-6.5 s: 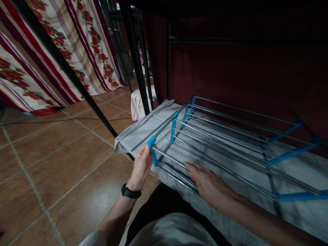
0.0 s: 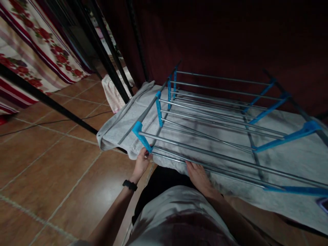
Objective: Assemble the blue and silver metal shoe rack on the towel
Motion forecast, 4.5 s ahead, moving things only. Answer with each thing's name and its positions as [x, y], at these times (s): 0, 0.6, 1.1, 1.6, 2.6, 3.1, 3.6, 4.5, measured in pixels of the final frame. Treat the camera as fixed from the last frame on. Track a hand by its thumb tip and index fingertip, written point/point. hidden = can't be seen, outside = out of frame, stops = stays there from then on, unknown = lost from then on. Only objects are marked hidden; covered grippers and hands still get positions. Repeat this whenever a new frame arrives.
blue and silver metal shoe rack: [210, 128] [210, 127] [210, 127] [210, 128] [203, 123] [203, 122] [208, 128] [213, 127]
right hand: [190, 168]/[185, 160] [186, 164]/[182, 160] [187, 165]/[182, 160] [187, 165]/[182, 160] [296, 199]/[284, 191] [297, 188]/[275, 179] [247, 193]/[243, 189] [181, 156]/[175, 152]

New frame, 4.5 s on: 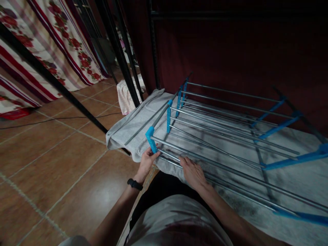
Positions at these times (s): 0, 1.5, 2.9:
right hand: [185, 164]/[179, 159] [159, 149]/[158, 150] [158, 154]/[159, 155]

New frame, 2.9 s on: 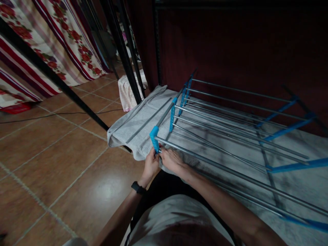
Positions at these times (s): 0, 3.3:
left hand: [160, 154]/[161, 147] [155, 136]/[154, 135]
right hand: [161, 154]/[161, 154] [267, 210]/[262, 205]

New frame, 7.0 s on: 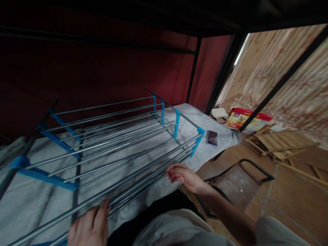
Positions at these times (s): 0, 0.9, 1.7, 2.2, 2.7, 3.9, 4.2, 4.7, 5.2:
blue and silver metal shoe rack: [131, 145] [124, 160] [126, 148] [129, 145] [123, 151] [118, 162] stops
left hand: [103, 217]/[109, 198] [109, 217]/[114, 214] [140, 187]/[150, 174] [141, 186]/[151, 174] [146, 189]/[152, 174] outside/[43, 244] outside/[41, 238] outside outside
right hand: [171, 171]/[168, 172] [91, 225]/[78, 223] [208, 131]/[199, 134] [206, 131]/[195, 136] unknown

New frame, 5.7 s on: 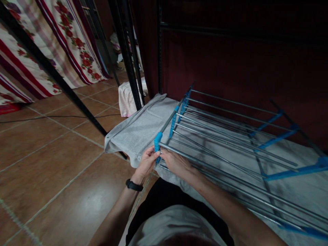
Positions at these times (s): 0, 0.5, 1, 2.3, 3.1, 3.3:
left hand: [160, 153]/[160, 147] [160, 154]/[161, 146] [160, 154]/[161, 146] [155, 149]/[156, 147] stops

